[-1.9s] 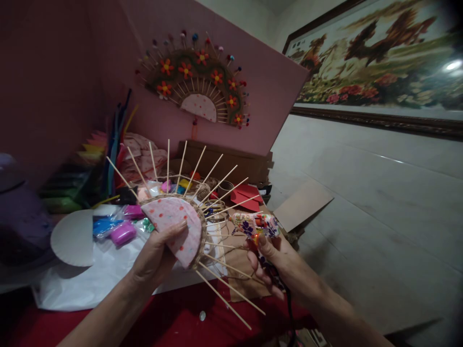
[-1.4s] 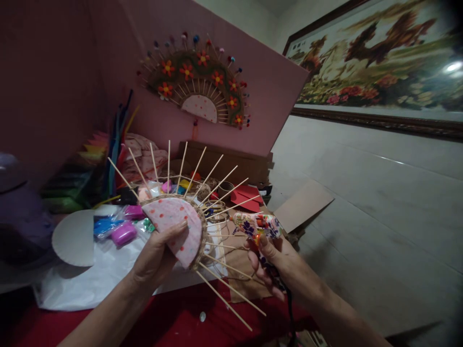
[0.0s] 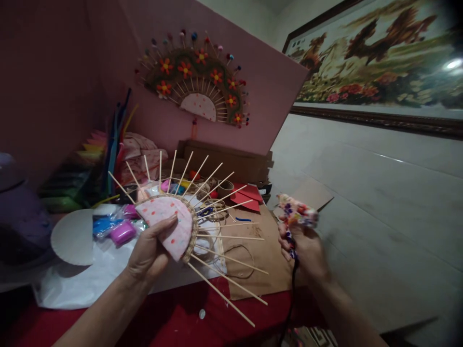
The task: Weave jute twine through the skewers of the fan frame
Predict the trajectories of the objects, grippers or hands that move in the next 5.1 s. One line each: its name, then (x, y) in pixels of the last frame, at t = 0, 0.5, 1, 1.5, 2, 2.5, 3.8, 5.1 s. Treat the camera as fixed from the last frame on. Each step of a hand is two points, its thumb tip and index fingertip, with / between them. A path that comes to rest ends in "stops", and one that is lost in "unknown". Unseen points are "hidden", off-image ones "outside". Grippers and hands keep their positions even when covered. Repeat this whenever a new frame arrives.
floral hot glue gun: (295, 215) (256, 238) (266, 247) stops
jute twine strand: (221, 247) (221, 247) (222, 228) stops
right hand: (288, 221)/(277, 222) (260, 243)/(257, 230) (227, 234)/(224, 228) (230, 235)/(225, 228) (229, 237)/(225, 227) (227, 238)/(230, 230) (227, 239)/(224, 230) (226, 244)/(229, 231)

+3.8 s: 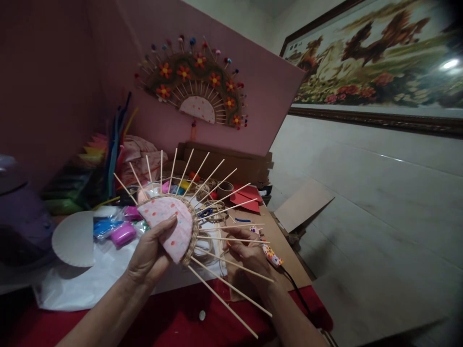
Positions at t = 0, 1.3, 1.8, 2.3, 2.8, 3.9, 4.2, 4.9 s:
pink fan frame with wooden skewers: (174, 215) (170, 212) (161, 207) (160, 207) (162, 207) (162, 207) (162, 207) (166, 208)
jute twine strand: (221, 231) (221, 228) (232, 243) (239, 252) (239, 254) (243, 258) (242, 257) (217, 259)
left hand: (178, 220)/(179, 205) (173, 216)/(173, 201) (163, 211)/(162, 196) (165, 212)/(161, 198) (168, 213)/(163, 198) (168, 214)/(163, 199) (168, 213)/(163, 198) (170, 214)/(168, 200)
right hand: (227, 239)/(224, 230) (226, 245)/(229, 232) (238, 254)/(239, 245) (268, 235)/(268, 233) (267, 233)/(267, 231) (263, 258)/(261, 259) (265, 250)/(261, 251) (216, 270)/(213, 271)

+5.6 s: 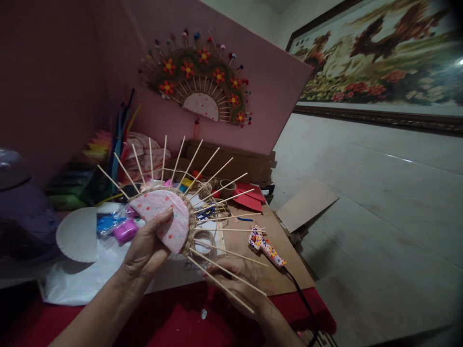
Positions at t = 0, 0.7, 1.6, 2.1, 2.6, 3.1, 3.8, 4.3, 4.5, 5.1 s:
floral hot glue gun: (263, 243) (263, 243) (263, 243) (263, 243) (261, 243) (292, 229) (256, 245) stops
jute twine strand: (213, 260) (217, 258) (219, 243) (215, 245) (221, 247) stops
left hand: (172, 212)/(172, 200) (175, 211)/(176, 199) (178, 215)/(179, 204) (179, 215)/(179, 203) (178, 214)/(178, 201) (179, 214)/(178, 202) (183, 215)/(182, 207) stops
right hand: (207, 278)/(204, 277) (214, 268)/(209, 276) (230, 251)/(224, 237) (215, 261)/(206, 254) (267, 249)/(266, 238) (280, 241)/(280, 245) (253, 265)/(242, 252) (249, 263)/(241, 261) (250, 265)/(240, 258) (250, 263)/(248, 268)

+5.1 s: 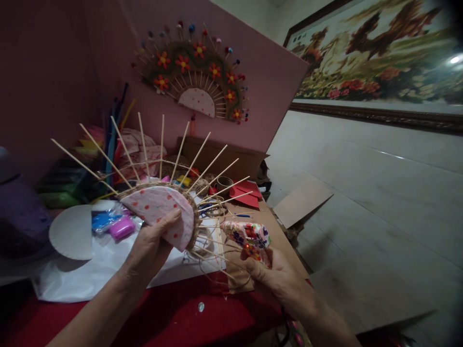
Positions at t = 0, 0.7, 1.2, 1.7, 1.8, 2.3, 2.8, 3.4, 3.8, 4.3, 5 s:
floral hot glue gun: (250, 238) (252, 237) (255, 236) (290, 223) (293, 219) (258, 235) (261, 239) stops
left hand: (179, 210)/(179, 205) (180, 211)/(178, 204) (178, 212)/(176, 203) (177, 212)/(175, 201) (175, 211)/(173, 199) (174, 211)/(171, 198) (176, 212)/(176, 202) stops
right hand: (245, 257)/(244, 262) (247, 257)/(243, 257) (253, 251)/(249, 254) (288, 238)/(273, 234) (288, 229)/(278, 227) (264, 241)/(264, 228) (217, 239)/(210, 235) (216, 237)/(216, 236) (217, 241)/(219, 239) (217, 238)/(217, 239) (216, 247)/(219, 238)

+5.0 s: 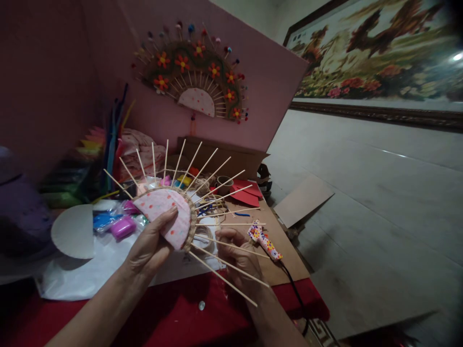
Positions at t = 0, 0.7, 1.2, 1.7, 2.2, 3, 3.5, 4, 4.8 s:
left hand: (177, 211)/(178, 200) (177, 211)/(176, 199) (177, 211)/(177, 201) (178, 211)/(177, 200) (178, 212)/(177, 200) (180, 213)/(182, 205) (181, 213)/(180, 203) (180, 211)/(181, 202) (170, 205)/(169, 193)
right hand: (216, 245)/(219, 237) (218, 244)/(219, 237) (217, 243)/(219, 237) (218, 243)/(220, 237) (219, 245)/(220, 236) (224, 250)/(224, 220) (224, 251)/(224, 220) (226, 247)/(221, 228) (266, 254)/(261, 243)

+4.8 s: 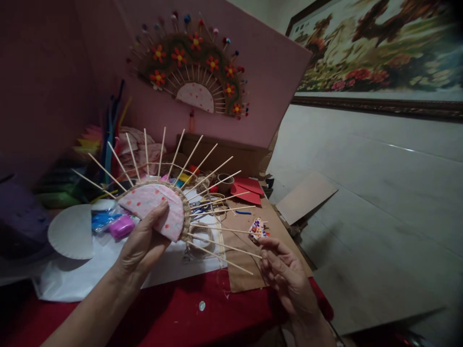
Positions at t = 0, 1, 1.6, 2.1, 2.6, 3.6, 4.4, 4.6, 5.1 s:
floral hot glue gun: (259, 229) (259, 229) (259, 229) (259, 229) (259, 229) (259, 229) (259, 229) (263, 236) (288, 223)
jute twine strand: (219, 243) (227, 249) (230, 251) (221, 250) (218, 248) (219, 248) (225, 252) stops
left hand: (168, 204)/(166, 192) (167, 204)/(164, 192) (167, 204)/(165, 192) (174, 209)/(174, 202) unknown
right hand: (267, 255)/(262, 243) (266, 251)/(266, 248) (257, 253)/(257, 249) (224, 255)/(223, 258) (218, 252)/(218, 252) (216, 250)/(218, 254) (247, 244)/(240, 239) (266, 240)/(268, 229) (277, 233)/(276, 225)

